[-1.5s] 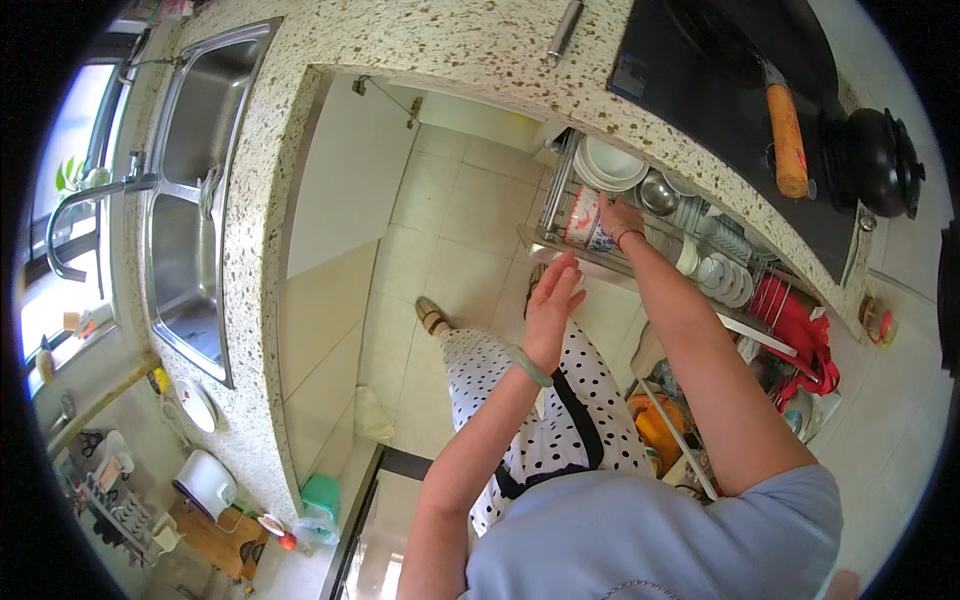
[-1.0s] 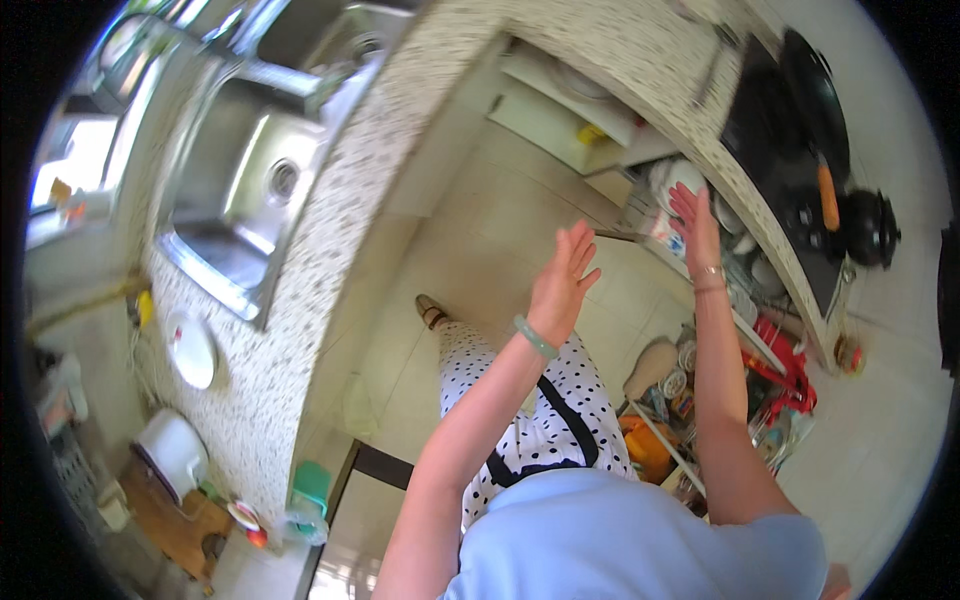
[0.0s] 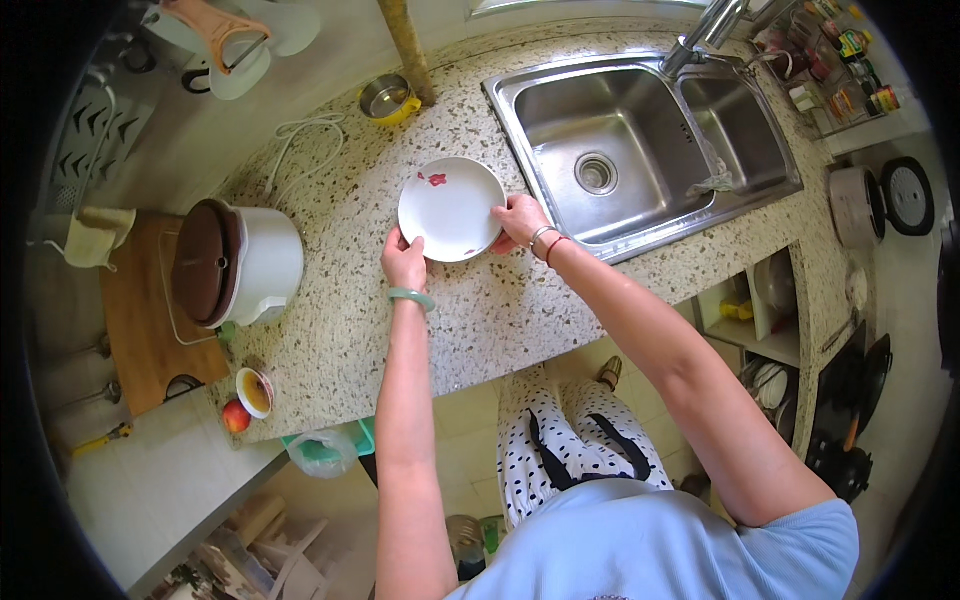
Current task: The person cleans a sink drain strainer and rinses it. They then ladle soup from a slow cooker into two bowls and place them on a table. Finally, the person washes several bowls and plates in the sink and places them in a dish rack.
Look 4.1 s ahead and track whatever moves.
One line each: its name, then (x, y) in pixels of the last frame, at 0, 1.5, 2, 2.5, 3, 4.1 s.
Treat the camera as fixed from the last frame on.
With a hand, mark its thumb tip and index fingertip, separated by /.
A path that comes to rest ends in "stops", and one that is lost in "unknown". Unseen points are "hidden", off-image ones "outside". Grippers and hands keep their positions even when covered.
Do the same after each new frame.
white plate with one red flower: (451, 208) (650, 160) (679, 173) (777, 320) (757, 457) (754, 462)
white plate with two pink flowers: hidden (600, 117) (568, 134) (701, 277) (742, 430) (738, 453)
left hand: (421, 233)/(410, 221) (569, 145)/(588, 110) (548, 164)/(530, 128) (683, 269)/(675, 260) (745, 414)/(735, 413) (743, 440)/(736, 439)
right hand: (494, 208)/(495, 219) (681, 190)/(684, 160) (702, 210)/(701, 195) (771, 361)/(763, 342) (744, 475)/(742, 463) (747, 478)/(744, 472)

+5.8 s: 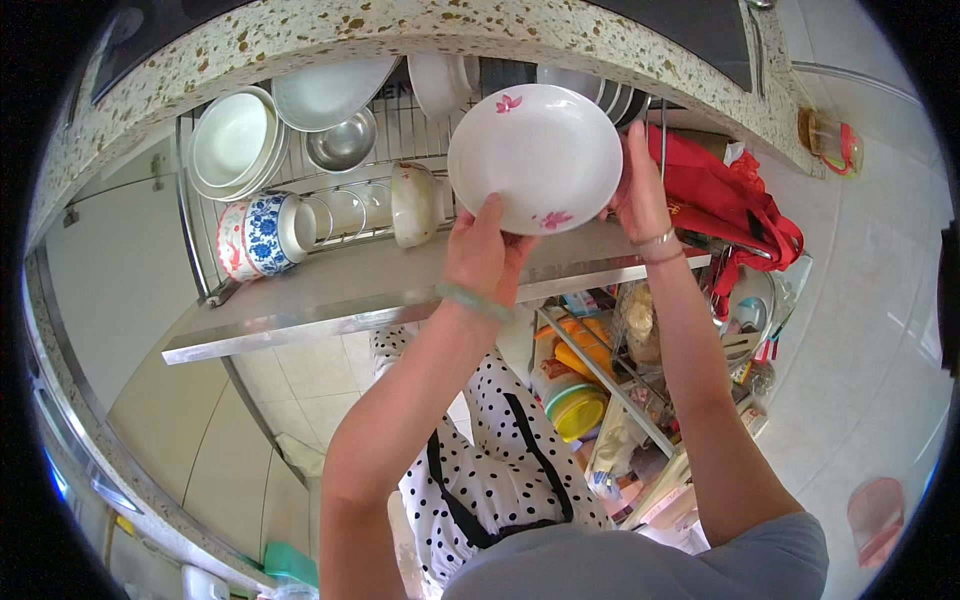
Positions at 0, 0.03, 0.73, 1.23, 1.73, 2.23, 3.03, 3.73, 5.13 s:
white plate with two pink flowers: (534, 159) (533, 154) (564, 90) (548, 90) (559, 93) (556, 91) (555, 85) (549, 88) hidden
pull-out dish rack drawer: (427, 202) (427, 202) (427, 202) (427, 202) (427, 202) (427, 202) (427, 202) (427, 202) (373, 164)
left hand: (498, 190)/(504, 179) (499, 185)/(505, 174) (567, 162)/(543, 150) (561, 209)/(552, 187) (517, 248)/(524, 220) (486, 276)/(508, 251) (441, 310)/(468, 286) (399, 339)/(417, 324) (319, 154)/(326, 151)
right hand: (609, 137)/(588, 131) (602, 147)/(583, 139) (579, 85)/(580, 96) (562, 92)/(567, 92) (572, 94)/(576, 97) (574, 94)/(580, 92) (574, 86)/(580, 86) (535, 257)/(506, 275) (495, 153)/(488, 120)

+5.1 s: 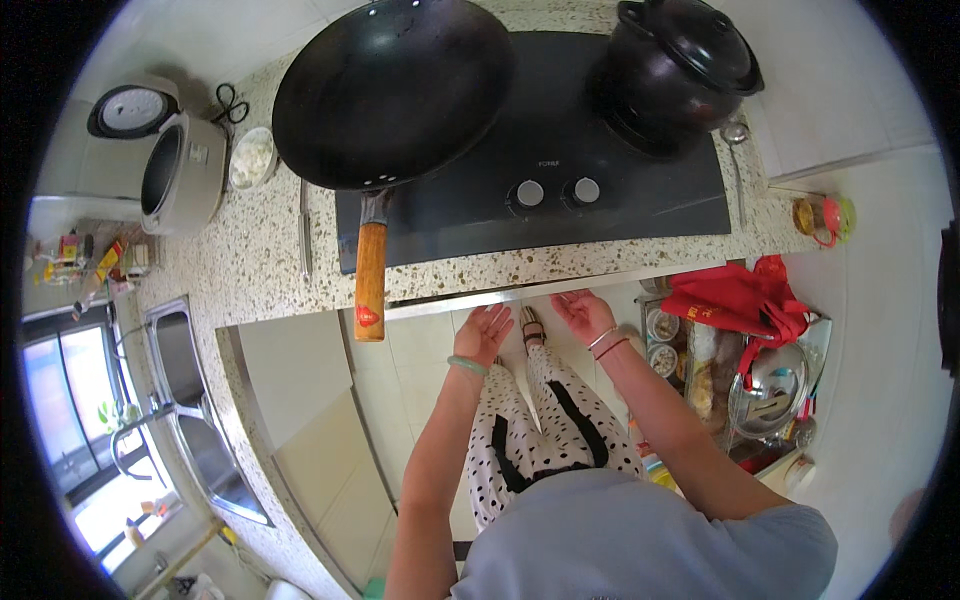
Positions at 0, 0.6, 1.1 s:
left hand: (485, 309)/(485, 301) (389, 298)/(418, 283) (411, 262)/(415, 266)
right hand: (572, 304)/(568, 284) (565, 289)/(555, 274) (406, 225)/(376, 258)

